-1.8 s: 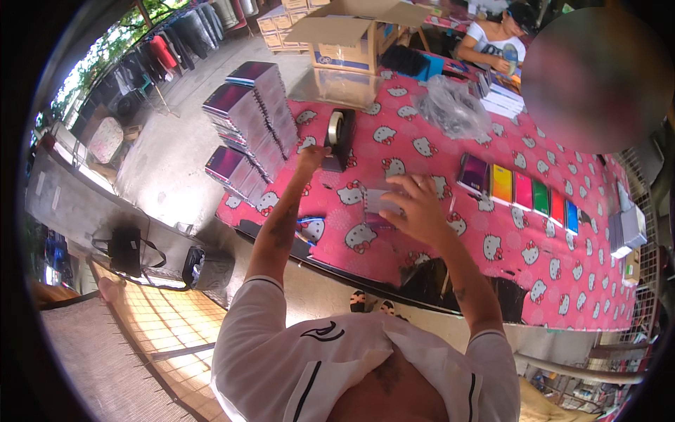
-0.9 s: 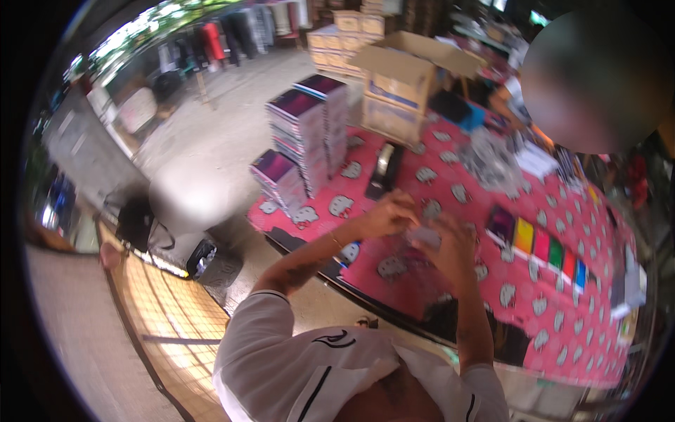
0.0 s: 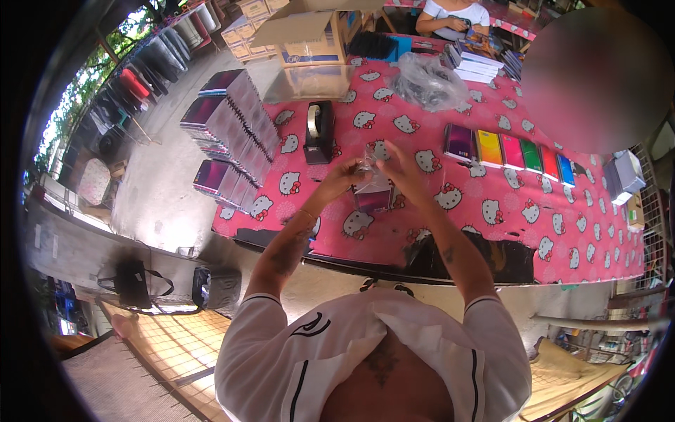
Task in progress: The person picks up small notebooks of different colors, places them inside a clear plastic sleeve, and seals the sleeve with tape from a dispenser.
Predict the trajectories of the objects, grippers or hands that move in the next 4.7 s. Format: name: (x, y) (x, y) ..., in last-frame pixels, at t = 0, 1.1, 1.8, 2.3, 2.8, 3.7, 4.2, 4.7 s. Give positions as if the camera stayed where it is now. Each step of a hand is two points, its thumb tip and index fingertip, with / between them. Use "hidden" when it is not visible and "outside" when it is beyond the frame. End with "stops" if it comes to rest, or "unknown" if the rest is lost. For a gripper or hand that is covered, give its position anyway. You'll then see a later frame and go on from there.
plastic-wrapped notebook pack with purple cover: (372, 190) (356, 192) (367, 189) (365, 190) (372, 190) (382, 196) (381, 203) (377, 194)
left hand: (367, 177)/(370, 161) (309, 146)/(301, 144) (362, 170)/(359, 163) (354, 173)/(355, 169) (378, 198)/(371, 163) (293, 159)/(294, 161) (346, 184)/(353, 178) (358, 189)/(364, 184)
right hand: (377, 166)/(380, 148) (370, 178)/(378, 163) (376, 177)/(387, 163) (372, 182)/(374, 168) (376, 209)/(368, 206) (364, 209)/(363, 196) (371, 214)/(376, 200) (375, 197)/(382, 177)

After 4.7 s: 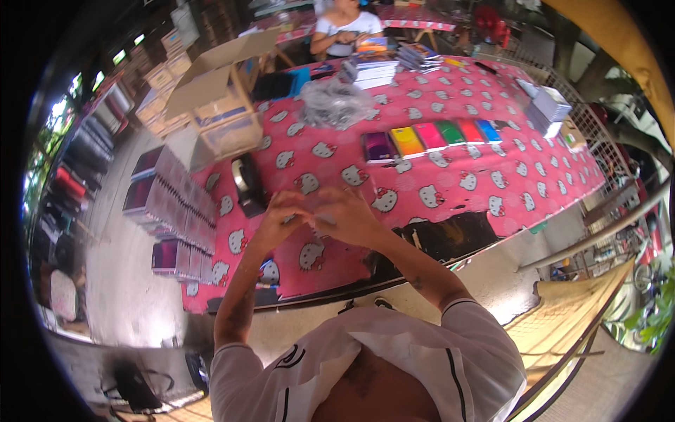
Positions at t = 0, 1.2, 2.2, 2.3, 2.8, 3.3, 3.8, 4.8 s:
plastic-wrapped notebook pack with purple cover: (323, 219) (329, 222) (329, 223) (331, 222) (323, 224) (322, 222) (314, 224) (167, 245)
left hand: (304, 220)/(307, 214) (325, 222)/(320, 206) (268, 196)/(253, 188) (250, 194)/(243, 193) (231, 213)/(229, 216) (327, 208)/(319, 207) (318, 241)/(296, 224) (257, 273)/(253, 262)
right hand: (322, 222)/(322, 202) (335, 225)/(325, 191) (330, 213)/(329, 204) (327, 212)/(327, 202) (323, 213)/(321, 201) (330, 210)/(327, 196) (340, 215)/(329, 203) (336, 256)/(328, 224)

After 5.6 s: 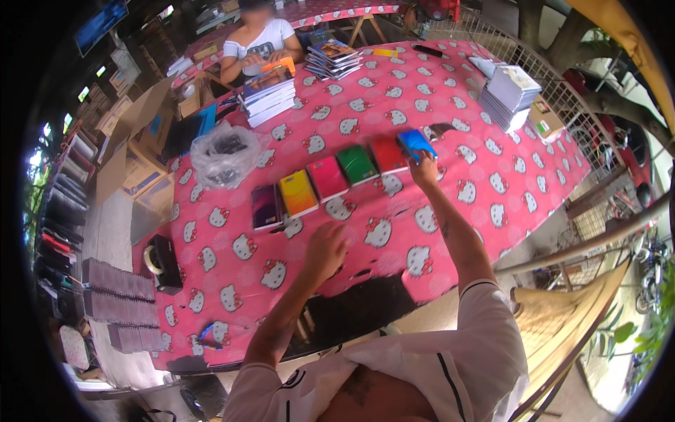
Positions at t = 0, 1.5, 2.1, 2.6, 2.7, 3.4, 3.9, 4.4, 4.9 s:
blue notebook: (417, 146) (412, 197) (412, 197) (412, 197) (412, 197) (412, 197) (412, 197) hidden hidden
pink notebook: (327, 177) (390, 203) (376, 230) (355, 242) (356, 249) (375, 214) (390, 231) hidden hidden
yellow notebook: (298, 193) (356, 236) (346, 252) (387, 228) (384, 235) (376, 236) (370, 237) hidden hidden
yellow notebook: hidden (300, 193) (300, 193) (300, 193) (300, 193) (300, 193) (293, 195) (400, 221) (399, 223)
left hand: (341, 240)/(338, 226) (336, 204)/(331, 205) (345, 199)/(336, 215) (380, 274)/(371, 247) (374, 284)/(367, 258) (367, 234)/(372, 226) (304, 210)/(302, 193) (404, 251)/(406, 230) (259, 223)/(240, 220)
right hand: (403, 160)/(409, 151) (400, 219)/(391, 210) (412, 236)/(410, 230) (393, 233)/(391, 218) (379, 219)/(377, 203) (417, 214)/(408, 209) (396, 169)/(388, 160) (422, 221)/(420, 216) (419, 151)/(430, 143)

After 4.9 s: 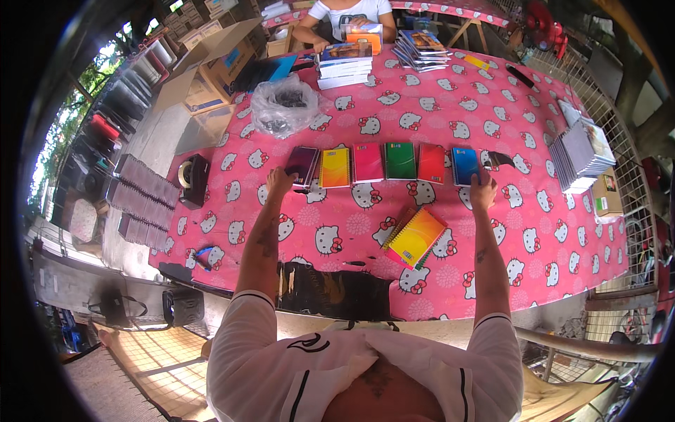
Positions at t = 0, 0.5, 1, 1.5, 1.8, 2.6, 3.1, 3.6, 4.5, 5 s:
stack of assorted spiral notebooks: hidden hidden hidden hidden hidden (410, 231) (384, 275) (335, 278) (322, 279) (323, 279)
purple notebook: (302, 166) (301, 164) (293, 161) (298, 162) (292, 152) (412, 232) (381, 283) hidden hidden hidden
left hand: (297, 176)/(282, 167) (313, 172)/(308, 165) (317, 167)/(305, 162) (311, 168)/(312, 154) (296, 158)/(295, 144) (402, 218)/(399, 208) (361, 284)/(371, 267) (344, 292)/(337, 247) (331, 282)/(312, 238) (329, 282)/(311, 235)
right hand: (473, 174)/(488, 171) (461, 231)/(468, 220) (438, 247)/(444, 237) (434, 249)/(443, 238) (434, 245)/(446, 235) (423, 224)/(427, 224) (398, 260)/(392, 255) (341, 285)/(372, 250) (329, 278)/(345, 247) (330, 282)/(346, 251)

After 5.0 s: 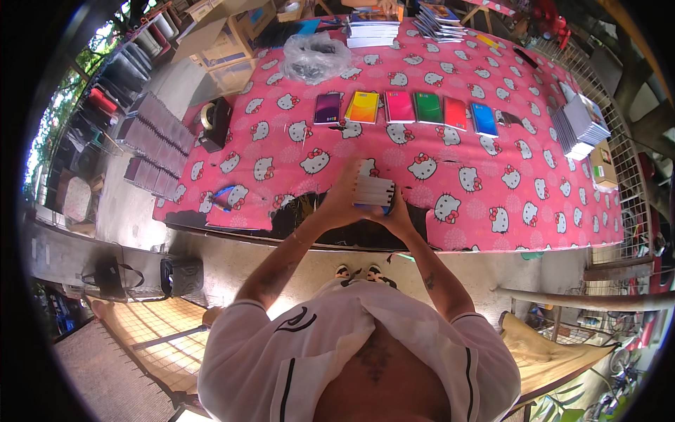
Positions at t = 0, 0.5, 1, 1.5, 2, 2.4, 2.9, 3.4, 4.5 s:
stack of assorted spiral notebooks: (373, 195) (369, 197) (378, 201) (252, 192) (249, 165) stops
clear plastic sleeve: hidden hidden hidden hidden (279, 199) (260, 197) (247, 194) (258, 169) (263, 166)
left hand: (374, 205)/(358, 157) (363, 213)/(357, 178) (385, 220)/(383, 172) (255, 182)/(252, 180) (253, 159)/(252, 163) (235, 183)/(233, 177) (227, 198)/(227, 189) (237, 167)/(241, 164) (265, 136)/(265, 130)
right hand: (366, 214)/(382, 184) (364, 219)/(379, 184) (368, 215)/(382, 182) (311, 184)/(313, 161) (284, 200)/(287, 171) (284, 206)/(283, 197) (270, 190)/(271, 186) (283, 166)/(284, 165) (244, 191)/(242, 172)

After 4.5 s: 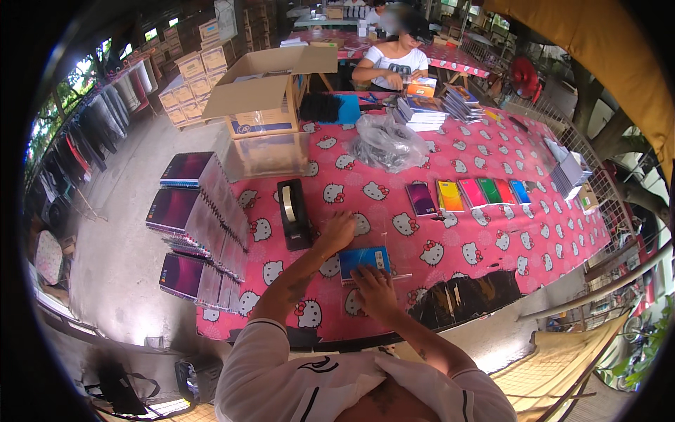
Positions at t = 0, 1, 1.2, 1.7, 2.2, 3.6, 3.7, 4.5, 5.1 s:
left hand: (354, 227)/(352, 221) (360, 270)/(362, 262) (360, 275)/(363, 261) (291, 227)/(289, 226) (324, 252)/(321, 256) (287, 223)/(285, 222) (290, 228)/(291, 226) (345, 256)/(348, 250) (358, 241)/(344, 216)
right hand: (357, 292)/(355, 272) (363, 283)/(365, 262) (375, 278)/(373, 261) (375, 282)/(374, 266) (375, 283)/(375, 268) (384, 261)/(380, 248) (379, 264)/(375, 248) (380, 258)/(386, 231) (371, 264)/(368, 251)

